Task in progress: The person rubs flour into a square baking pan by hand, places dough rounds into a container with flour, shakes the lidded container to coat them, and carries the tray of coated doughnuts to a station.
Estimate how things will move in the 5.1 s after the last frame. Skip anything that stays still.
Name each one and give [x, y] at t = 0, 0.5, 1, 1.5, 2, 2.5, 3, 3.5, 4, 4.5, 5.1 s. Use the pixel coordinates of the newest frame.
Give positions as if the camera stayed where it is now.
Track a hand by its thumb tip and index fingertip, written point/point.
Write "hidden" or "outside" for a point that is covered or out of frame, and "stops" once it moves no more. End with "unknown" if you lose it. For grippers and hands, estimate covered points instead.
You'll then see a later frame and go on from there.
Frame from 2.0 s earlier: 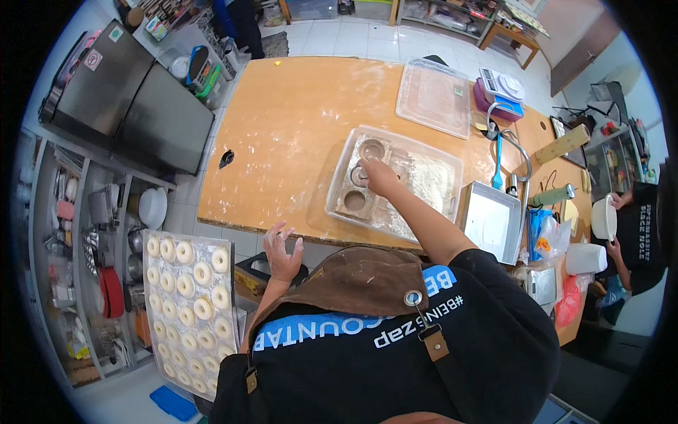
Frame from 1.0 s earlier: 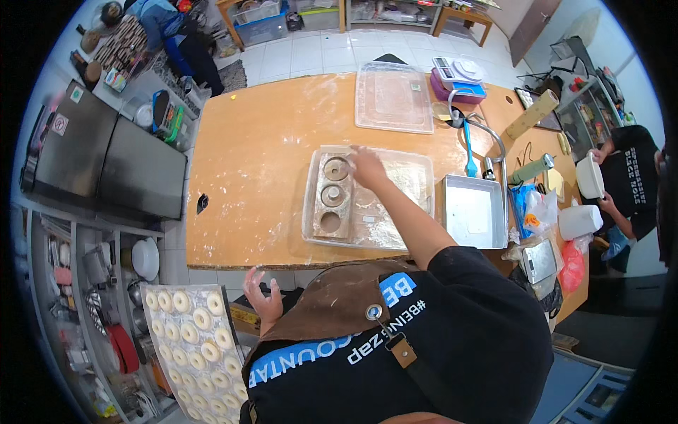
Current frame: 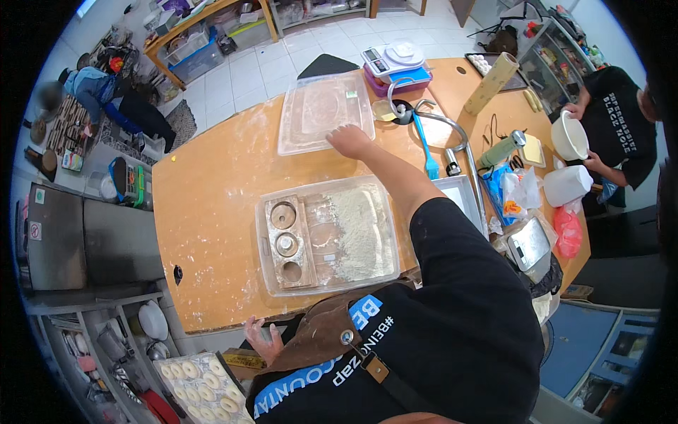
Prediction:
translucent plastic lid with green sticker: [325, 112] [266, 201] [320, 228] [311, 218] [329, 228] [327, 229] [329, 229] [325, 231] [327, 236] [334, 237] [330, 231]
left hand: [272, 326]/[262, 321] [210, 281]/[222, 263] [219, 242]/[242, 231] [263, 269]/[259, 252] [267, 271]/[261, 260] [270, 271]/[265, 263] [290, 269]/[284, 233] [315, 268]/[324, 219] [315, 229]/[304, 202] [285, 189]/[280, 192] [320, 192]/[310, 179]
right hand: [337, 143]/[336, 141] [348, 198]/[348, 197] [388, 240]/[388, 245] [393, 219]/[398, 206] [397, 228]/[401, 218] [393, 227]/[398, 216] [370, 235]/[366, 210] [357, 253]/[338, 217] [350, 218]/[348, 196] [356, 183]/[365, 177] [335, 189]/[342, 174]

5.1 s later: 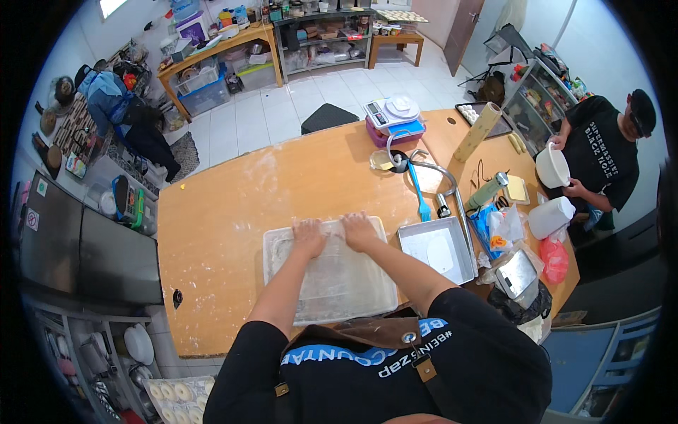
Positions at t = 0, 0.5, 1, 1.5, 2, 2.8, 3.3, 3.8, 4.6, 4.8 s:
left hand: [324, 234]/[314, 221] [330, 239]/[319, 225] [339, 292]/[320, 263] [343, 308]/[325, 277] [333, 323]/[329, 290] [308, 305]/[289, 280] [270, 294]/[271, 298] [267, 284]/[264, 285] [265, 266]/[264, 268] [263, 265]/[261, 266]
right hand: [338, 232]/[344, 218] [333, 242]/[338, 223] [344, 289]/[345, 258] [344, 304]/[342, 280] [352, 318]/[341, 293] [365, 310]/[362, 284] [388, 280]/[396, 274] [385, 266]/[394, 255] [386, 233]/[386, 238] [385, 235]/[387, 240]

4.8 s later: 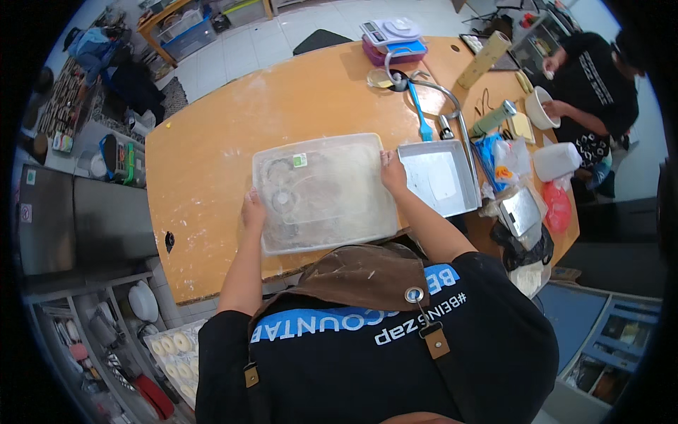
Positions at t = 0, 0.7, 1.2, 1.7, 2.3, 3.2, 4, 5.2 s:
translucent plastic lid with green sticker: [324, 193] [324, 191] [325, 195] [324, 190] [325, 197] [326, 198] [327, 198] [304, 215]
clear plastic flour container: [324, 198] [324, 198] [324, 198] [324, 198] [324, 198] [324, 198] [324, 198] [307, 223]
left hand: [255, 190]/[254, 193] [267, 220]/[260, 221] [342, 243]/[332, 207] [335, 218]/[321, 183] [322, 205]/[310, 163] [305, 142]/[298, 148] [260, 153]/[254, 157] [264, 270]/[263, 271]
right hand: [384, 153]/[387, 160] [387, 202]/[395, 201] [339, 235]/[339, 211] [334, 205]/[329, 179] [336, 199]/[321, 162] [330, 143]/[336, 142] [370, 133]/[377, 139] [380, 189]/[375, 183]

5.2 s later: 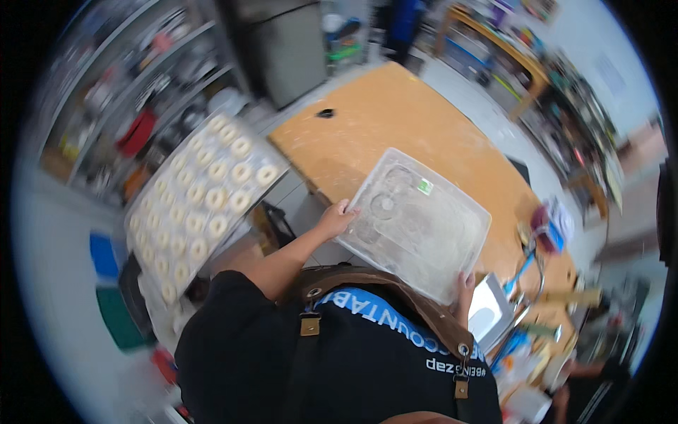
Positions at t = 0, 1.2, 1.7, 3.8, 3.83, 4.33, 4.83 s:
translucent plastic lid with green sticker: [417, 223] [198, 371] [188, 412] outside outside outside outside
clear plastic flour container: [414, 228] [210, 358] [195, 403] outside outside outside outside
left hand: [355, 208]/[350, 209] [212, 385]/[208, 366] outside/[220, 411] outside outside outside outside
right hand: [461, 271]/[461, 266] [265, 302]/[269, 296] [195, 330]/[194, 321] outside outside outside unknown

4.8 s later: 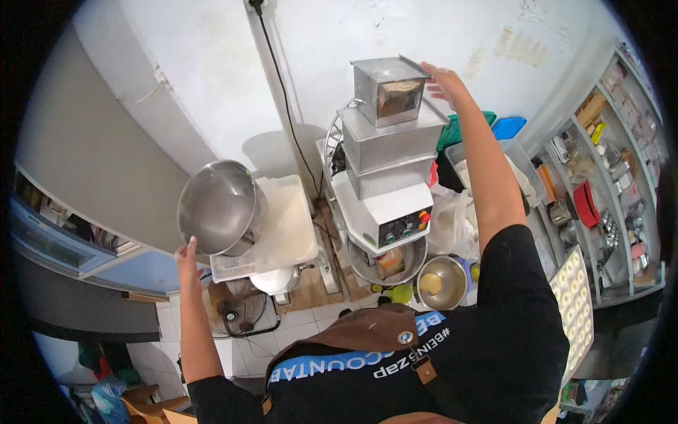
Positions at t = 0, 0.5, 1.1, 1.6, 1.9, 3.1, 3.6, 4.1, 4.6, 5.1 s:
steel mixer bowl: [220, 209] [231, 200] stops
square metal baking tin with lid: [389, 90] [388, 91] [392, 89] [400, 111] [413, 165] [370, 230] [276, 271] [256, 276] [251, 280] [246, 285]
sliding metal loaf pan lid: [393, 119] [393, 119] [393, 119] [393, 119] [393, 119] [393, 119] [414, 115] [434, 112] [410, 116] [391, 119]
left hand: [193, 239]/[185, 247] [192, 223]/[161, 231] [391, 115]/[344, 75] [409, 164]/[352, 115] [424, 227]/[367, 172] [384, 273]/[333, 241] [308, 308]/[274, 293] [282, 317]/[237, 296] [281, 322]/[233, 303] [276, 324]/[224, 306]
right hand: [422, 66]/[426, 76] [420, 72]/[416, 82] [425, 73]/[423, 82] [442, 90]/[433, 95] [438, 132]/[433, 141] [436, 101]/[438, 109] [450, 108]/[448, 112] [469, 108]/[469, 113] [447, 112]/[447, 106] [430, 111]/[430, 111]

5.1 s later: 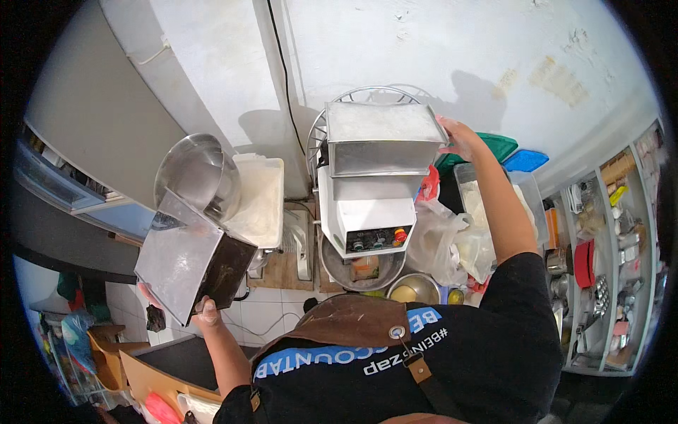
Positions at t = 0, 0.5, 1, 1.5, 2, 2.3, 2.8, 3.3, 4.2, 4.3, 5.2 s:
square metal baking tin with lid: [194, 260] [193, 267] [228, 230] [371, 97] [387, 83] [386, 91] hidden hidden hidden hidden hidden
metal tray of doughnuts: [522, 377] [522, 377] [522, 377] [522, 377] [522, 377] [522, 377] [522, 377] [522, 377] [515, 381] [516, 374] [492, 380]
left hand: [209, 304]/[171, 274] [198, 300]/[181, 267] [224, 263]/[148, 229] [355, 112]/[308, 64] [368, 93]/[345, 52] [355, 79]/[322, 43] [492, 255]/[501, 195] outside [526, 321]/[518, 311] [520, 316]/[513, 313] [518, 327]/[514, 318]
right hand: [434, 122]/[437, 122] [427, 157]/[424, 139] [436, 175]/[439, 151] [473, 265]/[474, 250] [461, 326]/[468, 316] [434, 355]/[445, 345] [401, 422]/[407, 417] outside outside outside outside

